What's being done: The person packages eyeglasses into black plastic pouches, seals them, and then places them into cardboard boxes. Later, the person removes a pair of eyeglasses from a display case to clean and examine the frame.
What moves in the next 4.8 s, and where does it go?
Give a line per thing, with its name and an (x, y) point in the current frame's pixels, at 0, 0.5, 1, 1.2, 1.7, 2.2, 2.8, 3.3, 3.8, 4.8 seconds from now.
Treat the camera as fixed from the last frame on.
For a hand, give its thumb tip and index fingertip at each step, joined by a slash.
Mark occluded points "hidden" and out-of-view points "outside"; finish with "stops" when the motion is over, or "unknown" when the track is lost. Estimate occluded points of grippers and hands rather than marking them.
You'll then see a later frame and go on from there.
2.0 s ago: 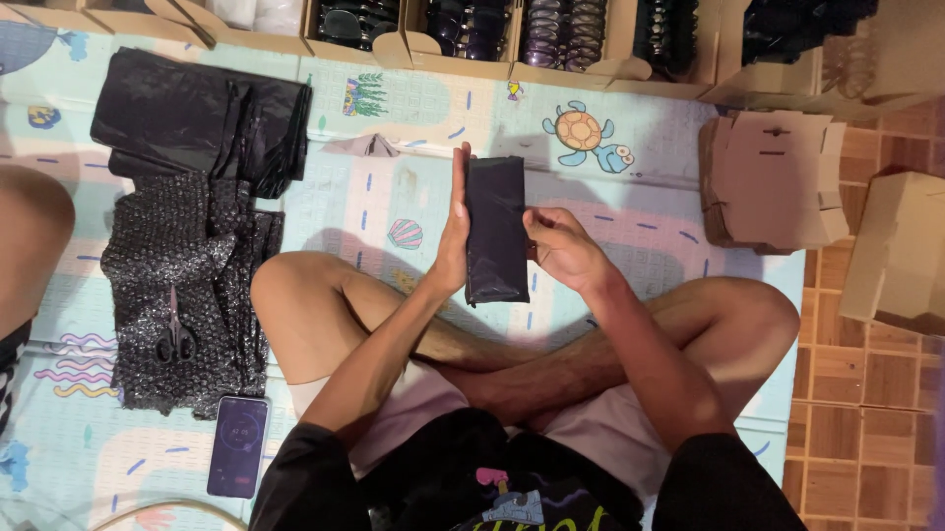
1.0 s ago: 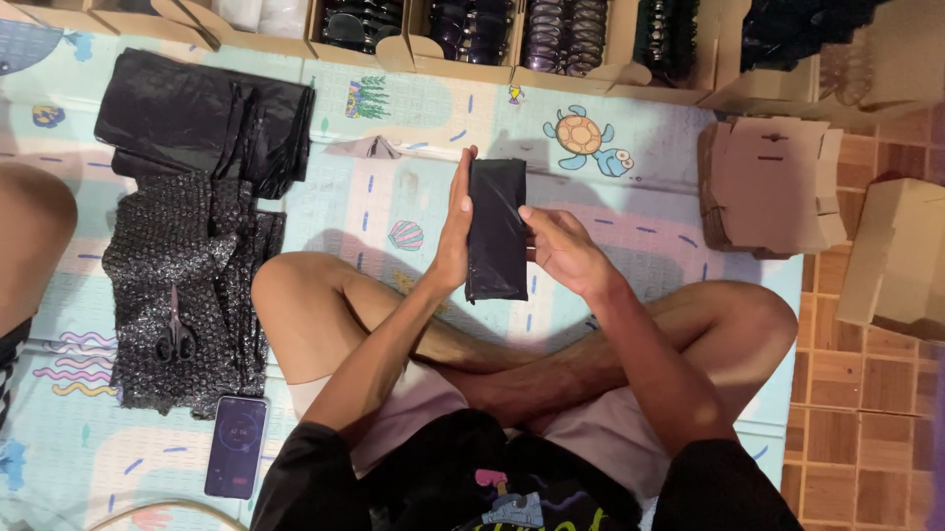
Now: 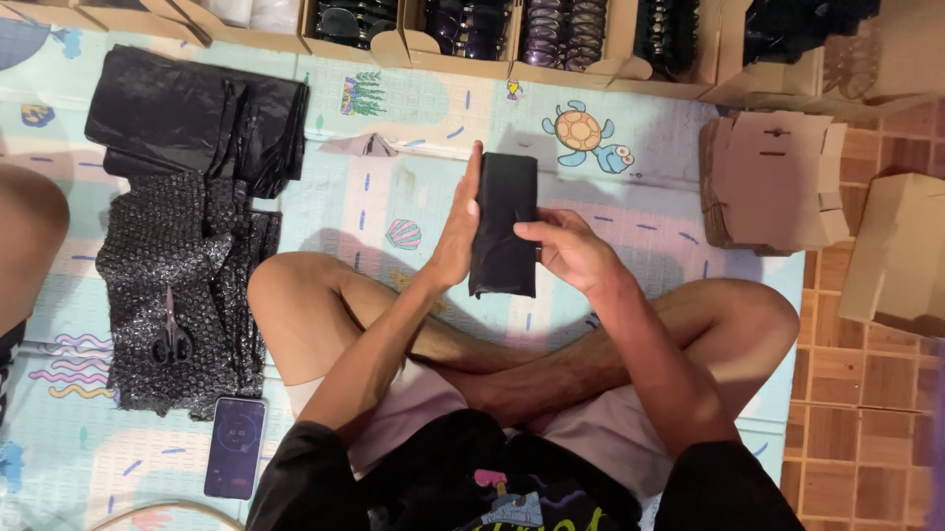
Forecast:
black plastic-wrapped package: (505, 224) (505, 224) (501, 228) (503, 226) (555, 184) (802, 62) outside outside outside outside
left hand: (475, 201)/(479, 149) (469, 195)/(470, 146) (484, 207)/(478, 150) (495, 209)/(481, 148) (535, 269)/(529, 195) (524, 253)/(520, 203) stops
right hand: (515, 226)/(509, 214) (509, 231)/(508, 215) (507, 234)/(503, 216) (512, 229)/(507, 212) (559, 187)/(560, 181) (789, 66)/(790, 90) outside outside outside outside

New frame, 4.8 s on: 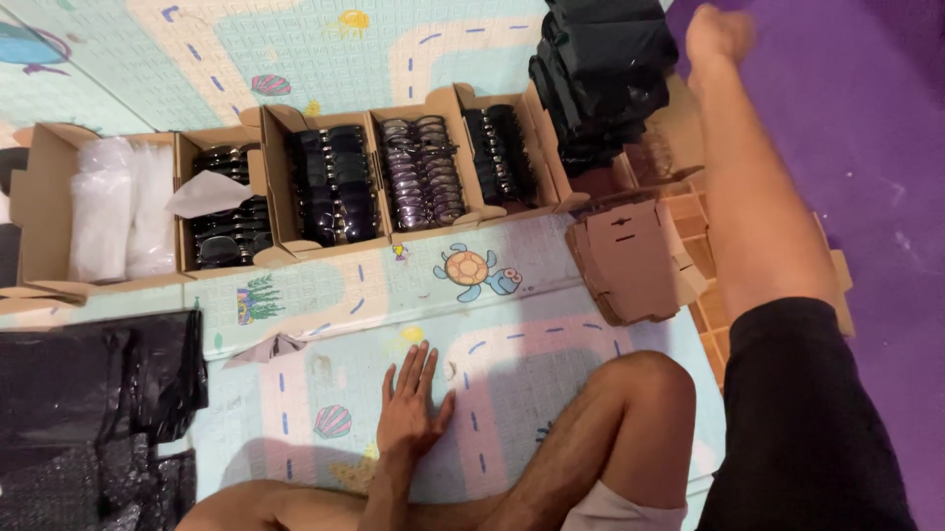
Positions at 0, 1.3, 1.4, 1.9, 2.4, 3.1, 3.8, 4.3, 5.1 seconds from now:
black-framed eyeglasses: hidden hidden hidden hidden hidden hidden (405, 131) (469, 253) (457, 385)
left hand: (451, 392)/(433, 348) (451, 398)/(434, 362) (456, 395)/(443, 368) (559, 484)/(518, 455) outside (459, 396)/(434, 360) (439, 375)/(385, 350) (447, 384)/(396, 356) (423, 399)/(418, 394)
right hand: outside/(716, 18) (567, 341)/(574, 343) (566, 355)/(576, 349) (541, 418)/(543, 406) (554, 378)/(550, 365) (531, 320)/(530, 300) (398, 132)/(398, 131) (479, 248)/(485, 240) (449, 381)/(435, 391)

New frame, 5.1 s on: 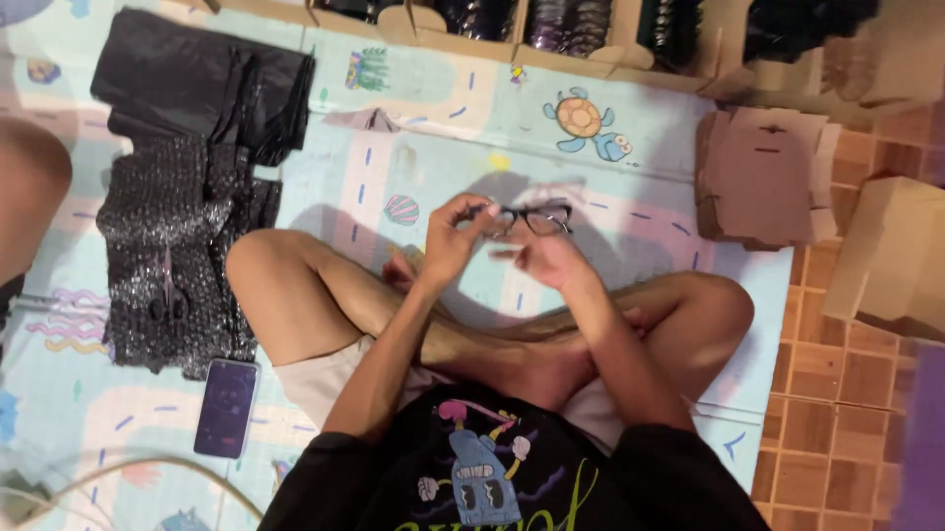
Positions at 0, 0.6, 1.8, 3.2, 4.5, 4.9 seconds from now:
black-framed eyeglasses: (529, 220) (513, 213) (521, 230) (536, 224) (500, 188) (495, 195)
left hand: (497, 211)/(494, 205) (477, 198)/(482, 202) (455, 222)/(482, 237) (486, 230)/(494, 219) (461, 194)/(457, 161) (466, 201)/(419, 145)
right hand: (520, 219)/(502, 223) (563, 211)/(554, 189) (584, 211)/(558, 216) (601, 212)/(588, 218) (546, 189)/(540, 177) (526, 203)/(535, 201)

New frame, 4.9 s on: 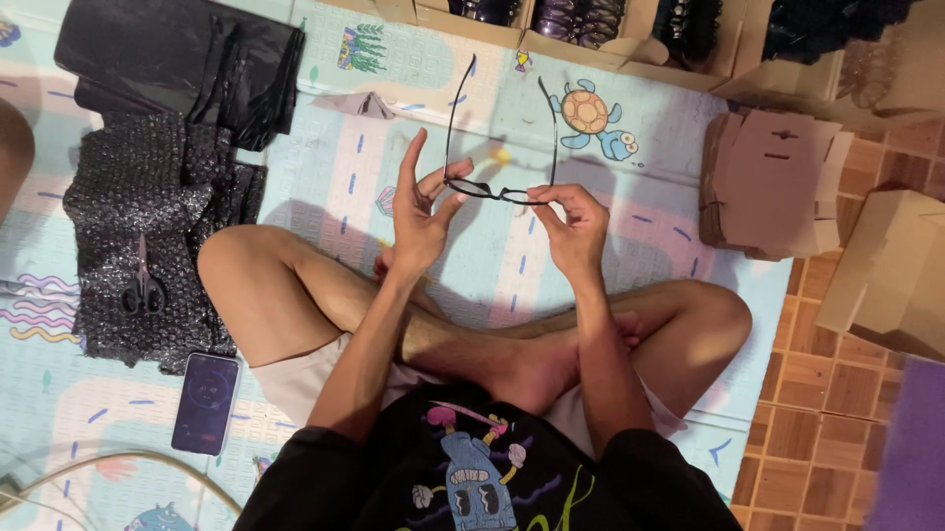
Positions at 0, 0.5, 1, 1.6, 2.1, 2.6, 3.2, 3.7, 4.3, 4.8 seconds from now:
black-framed eyeglasses: (498, 192) (484, 174) (462, 142) (466, 135) (464, 131) (475, 134) (492, 134) (456, 126) (433, 153) (451, 156)
black-framed eyeglasses: hidden hidden hidden hidden hidden hidden outside outside (500, 123) (472, 129)
left hand: (466, 197)/(419, 135) (465, 186)/(465, 173) (430, 150)/(440, 144) (435, 149)/(437, 131) (434, 148)/(436, 127) (447, 145)/(461, 142) (462, 146)/(475, 140) (416, 130)/(429, 124) (372, 154)/(386, 128) (393, 158)/(412, 132)
right hand: (529, 201)/(540, 200) (557, 167)/(559, 172) (593, 43)/(587, 33) (579, 49)/(586, 37) (584, 30)/(578, 32) outside outside outside (543, 136)/(509, 102) (521, 140)/(489, 122)

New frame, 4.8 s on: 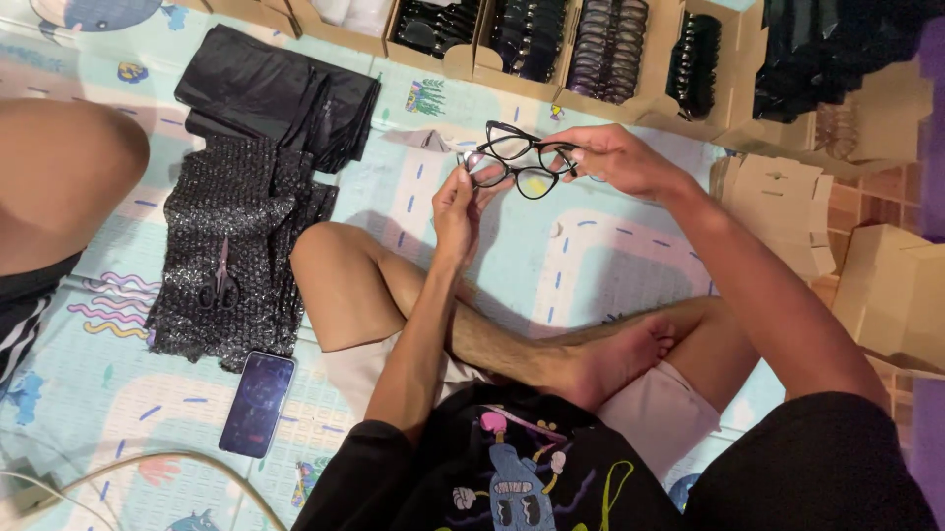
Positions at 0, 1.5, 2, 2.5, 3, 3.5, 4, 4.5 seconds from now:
black-framed eyeglasses: (511, 173) (509, 173) (499, 194) (506, 178) (519, 176) (551, 201) (558, 199) (567, 206)
black-framed eyeglasses: (533, 148) (548, 140) (563, 109) (627, 80) hidden hidden hidden hidden
left hand: (463, 172)/(478, 153) (463, 171)/(479, 159) (455, 175)/(474, 179) (467, 160)/(486, 172) (478, 166)/(495, 167) (518, 193)/(525, 187) (527, 205)/(517, 170) (535, 195)/(535, 185)
right hand: (575, 156)/(547, 143) (583, 146)/(558, 135) (606, 117)/(587, 106) (631, 79)/(618, 84) (634, 100)/(632, 98) (610, 193)/(590, 189) (600, 186)/(599, 174) (616, 197)/(605, 190)

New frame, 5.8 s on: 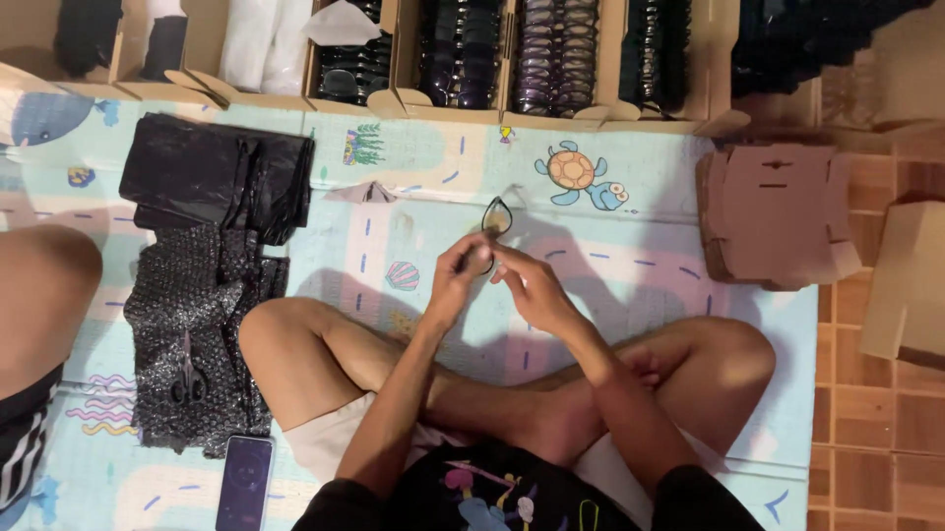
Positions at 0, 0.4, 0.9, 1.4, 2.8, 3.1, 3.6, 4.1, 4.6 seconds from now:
black-framed eyeglasses: (492, 236) (493, 262) (488, 251) (487, 243) (494, 249) (491, 247) (490, 243) (495, 249) (497, 248)
left hand: (500, 260)/(499, 245) (495, 274)/(504, 254) (474, 249)/(466, 233) (462, 239)/(465, 238) (494, 264)/(480, 243) (486, 257)/(481, 245) (463, 242)/(467, 235) (471, 248)/(473, 243) (475, 247)/(474, 241)
right hand: (500, 268)/(484, 268) (538, 255)/(538, 213) (513, 252)/(526, 241) (529, 235)/(533, 237) (513, 250)/(520, 262) (513, 247)/(517, 262) (521, 248)/(514, 260) (522, 245)/(514, 245) (521, 246)/(519, 243)

